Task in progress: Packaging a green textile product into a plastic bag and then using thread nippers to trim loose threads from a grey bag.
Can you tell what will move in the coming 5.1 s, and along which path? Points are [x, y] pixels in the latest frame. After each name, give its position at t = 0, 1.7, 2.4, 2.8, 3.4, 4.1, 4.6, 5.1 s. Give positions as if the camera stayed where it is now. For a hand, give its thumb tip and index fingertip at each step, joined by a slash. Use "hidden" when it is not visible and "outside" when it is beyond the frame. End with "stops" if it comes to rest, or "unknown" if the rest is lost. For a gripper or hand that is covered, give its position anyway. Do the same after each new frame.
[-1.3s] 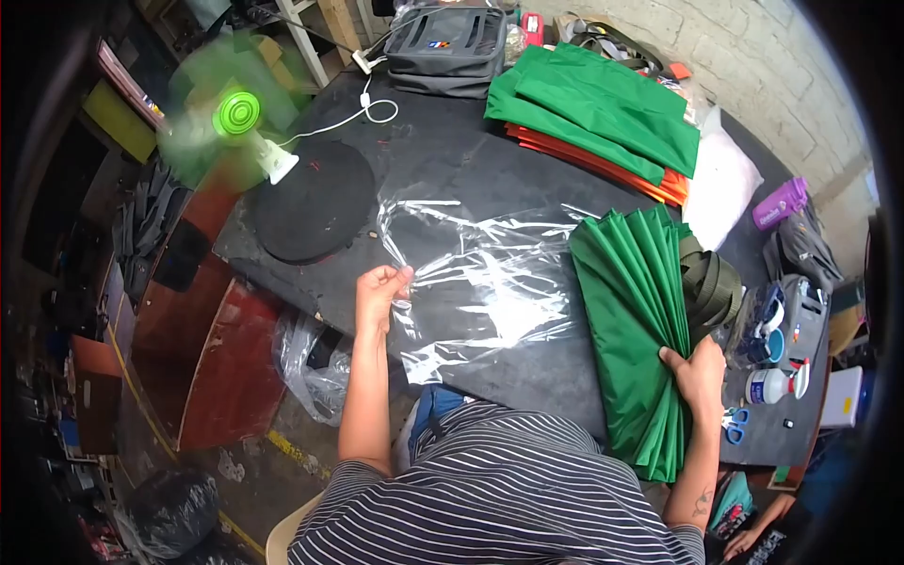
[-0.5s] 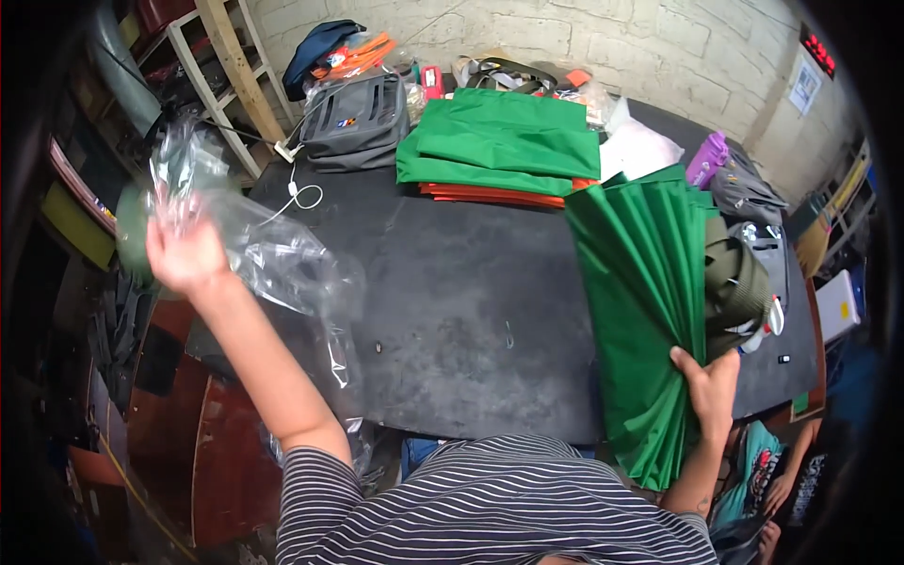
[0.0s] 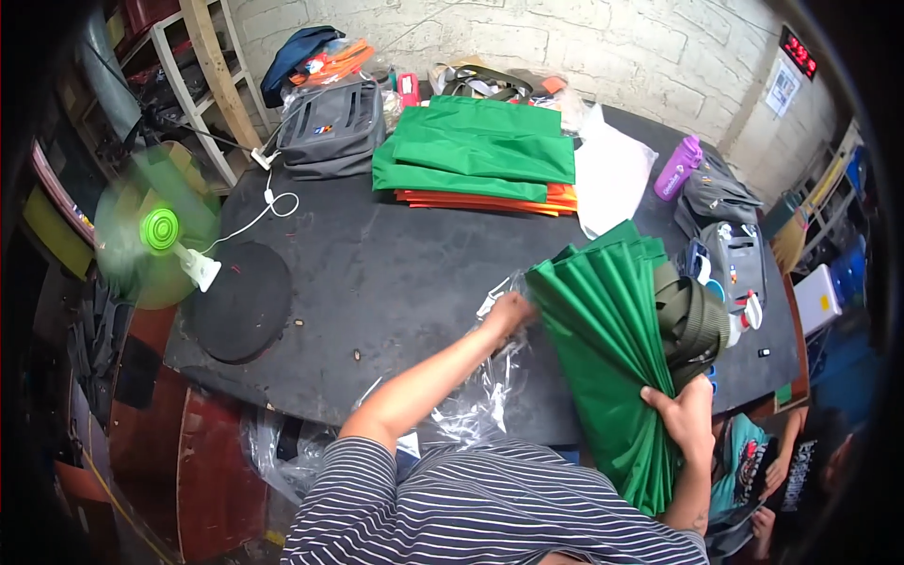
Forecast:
clear plastic bag: [480, 374] [465, 416] [413, 400] [394, 365] [460, 339] [469, 312] [478, 104] [523, 200]
bundle of green tote bags with olive straps: [621, 353] [580, 339] [565, 353] [571, 349] [638, 365] [623, 331] [641, 349] [638, 357]
left hand: [539, 306]/[529, 307] [497, 323]/[508, 317] [434, 330]/[413, 314] [428, 299]/[363, 257] [514, 273]/[538, 268] [428, 183]/[420, 182] [408, 57]/[415, 41] [497, 276]/[502, 225]
right hand: [648, 393]/[668, 394] [606, 367]/[647, 368] [591, 372]/[608, 349] [596, 375]/[618, 354] [657, 401]/[676, 384] [649, 364]/[677, 363] [667, 376]/[691, 377] [661, 387]/[689, 394]

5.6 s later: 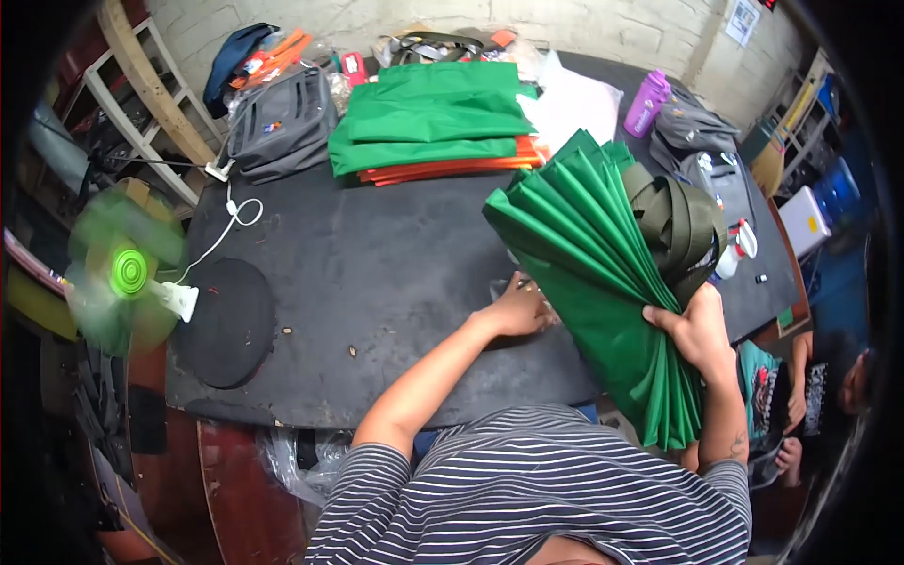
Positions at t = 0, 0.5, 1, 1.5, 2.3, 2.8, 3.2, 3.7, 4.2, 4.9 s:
clear plastic bag: [525, 294] [466, 152] [501, 209] [479, 198] [453, 207] [461, 211] [440, 202] [467, 203] [470, 216] [462, 263]
bundle of green tote bags with olive straps: [619, 280] [655, 292] [655, 297] [597, 300] [598, 295] [579, 286] [554, 312] [551, 324] [567, 309] [553, 288]
left hand: [545, 306]/[549, 289] [457, 202]/[457, 190] [543, 227]/[555, 234] [487, 224]/[497, 231] [456, 245]/[443, 218] [469, 266]/[476, 260] [430, 232]/[432, 230] [463, 214]/[469, 211] [431, 328]/[433, 249] [533, 379]/[523, 382]
right hand: [653, 315]/[662, 285] [680, 320]/[700, 318] [686, 337]/[697, 315] [617, 329]/[632, 318] [624, 328]/[639, 312] [609, 316]/[622, 299] [589, 345]/[575, 311] [582, 350]/[553, 307] [591, 333]/[588, 314] [573, 292]/[591, 267]

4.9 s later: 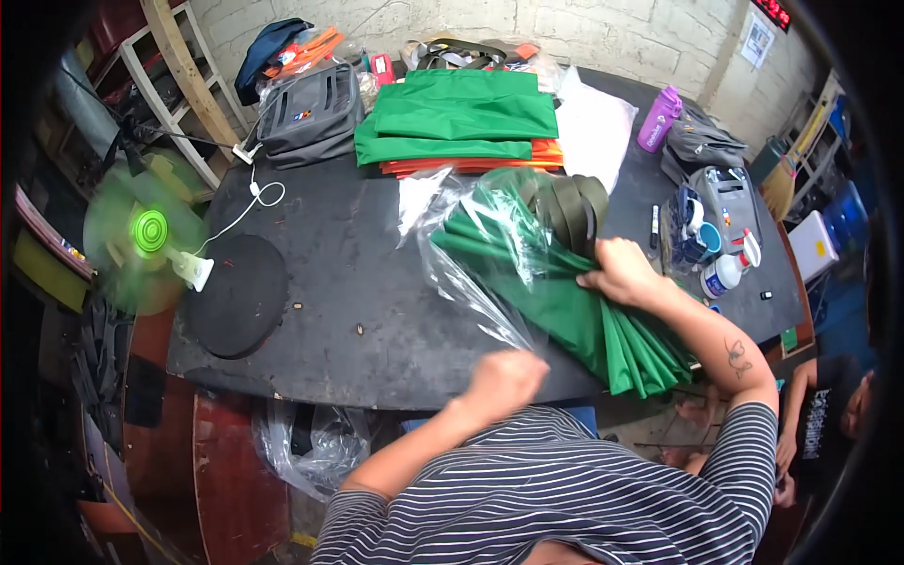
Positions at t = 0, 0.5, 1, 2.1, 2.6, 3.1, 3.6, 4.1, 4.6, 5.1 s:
clear plastic bag: [477, 247] [441, 264] [459, 231] [384, 247] [405, 269] [414, 273] [415, 280] [402, 275] [401, 281] [406, 271]
bundle of green tote bags with olive straps: [562, 280] [515, 290] [476, 264] [403, 232] [406, 253] [408, 274] [410, 280] [392, 260] stops
left hand: [537, 366]/[527, 369] [497, 177]/[464, 170] [603, 308]/[604, 309] [355, 400]/[353, 393] [387, 418]/[377, 415] [400, 421]/[394, 410] [409, 424]/[405, 425] [388, 453]/[383, 454] [349, 203]/[337, 194] [378, 253]/[355, 236]
right hand: [582, 284]/[600, 263] [520, 281]/[521, 235] [492, 271]/[495, 251] [431, 215]/[447, 215] [378, 224]/[419, 195] [451, 201]/[464, 191] [383, 371]/[369, 328] [334, 331]/[331, 299] [375, 252]/[362, 228] [373, 231]/[388, 195]

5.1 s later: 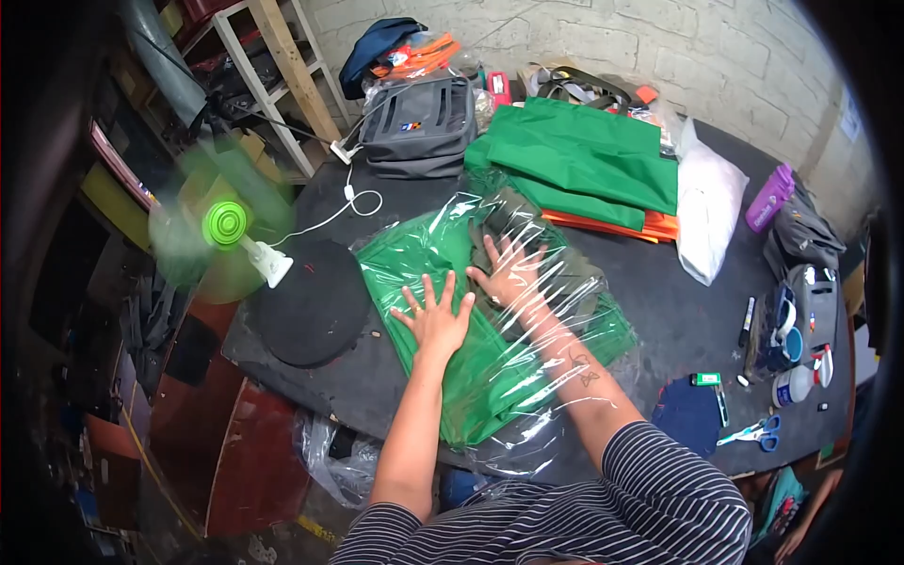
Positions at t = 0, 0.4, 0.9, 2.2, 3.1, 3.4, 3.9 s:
clear plastic bag: [494, 322] [496, 334] [505, 333] [494, 335] [496, 347] [481, 313] [471, 328]
bundle of green tote bags with olive straps: [487, 314] [493, 330] [506, 327] [485, 327] [486, 338] [473, 305] [462, 310]
left hand: [470, 299]/[449, 274] [537, 241]/[521, 203] [522, 212]/[512, 183] [453, 492]/[465, 492] [408, 428]/[395, 405] [470, 457]/[463, 434] [419, 458]/[428, 472]
right hand: [469, 272]/[491, 236] [481, 313]/[494, 275] [481, 311]/[501, 274] [470, 260]/[504, 226] [486, 453]/[471, 403] [439, 412]/[427, 364] [435, 401]/[424, 356]

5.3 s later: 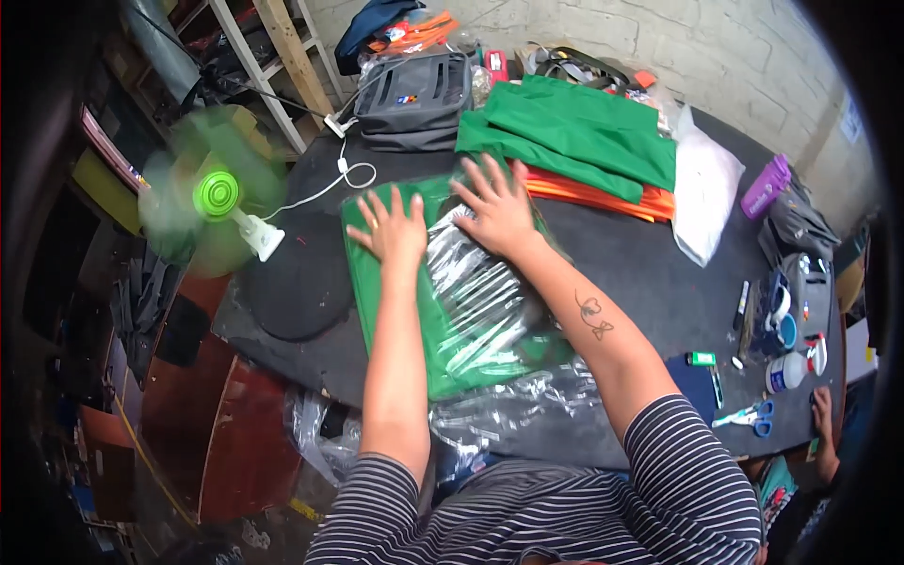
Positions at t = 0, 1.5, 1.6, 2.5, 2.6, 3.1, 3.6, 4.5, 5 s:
clear plastic bag: [466, 304] [471, 303] [471, 303] [471, 303] [471, 303] [471, 298] [475, 316] [482, 311] [484, 310]
bundle of green tote bags with olive straps: [460, 285] [467, 289] [467, 289] [467, 289] [467, 289] [467, 289] [477, 319] [481, 314] [481, 312]
left hand: [416, 205]/[392, 193] [436, 238]/[422, 216] [436, 238]/[421, 214] [458, 434]/[461, 392] [422, 447]/[435, 415] [385, 422]/[392, 416] [344, 408]/[361, 415] [369, 394]/[374, 395] [382, 410]/[362, 373]
right hand: [458, 219]/[461, 184] [470, 200]/[501, 168] [470, 199]/[499, 167] [535, 395]/[533, 347] [570, 387]/[557, 349] [609, 369]/[596, 360] [613, 330]/[608, 345] [605, 304]/[610, 328] [599, 299]/[604, 322]

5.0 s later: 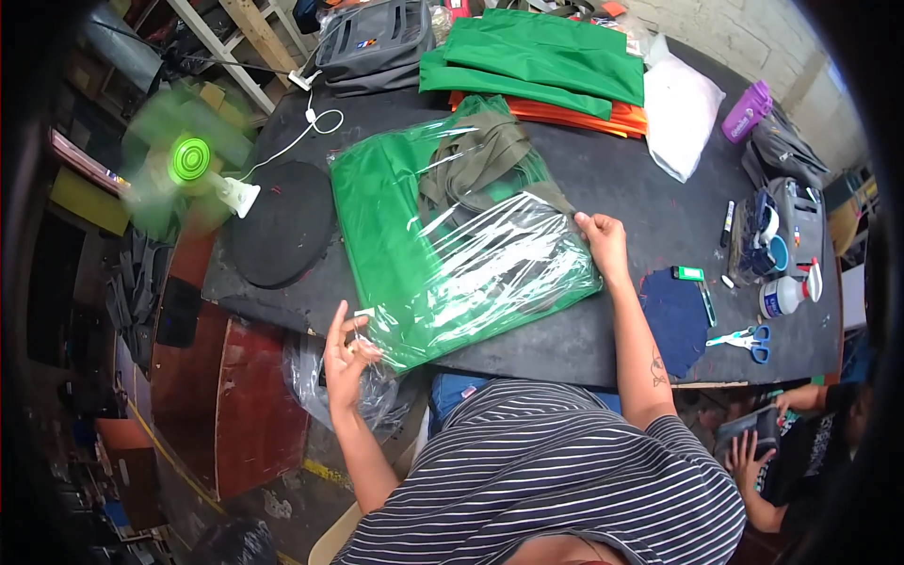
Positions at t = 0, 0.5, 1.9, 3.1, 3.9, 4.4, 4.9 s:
left hand: [366, 337]/[345, 304] [363, 332]/[366, 317] [361, 314]/[346, 309] [363, 311]/[371, 301] [362, 307]/[371, 298] [363, 307]/[372, 299] [371, 311]/[383, 298]

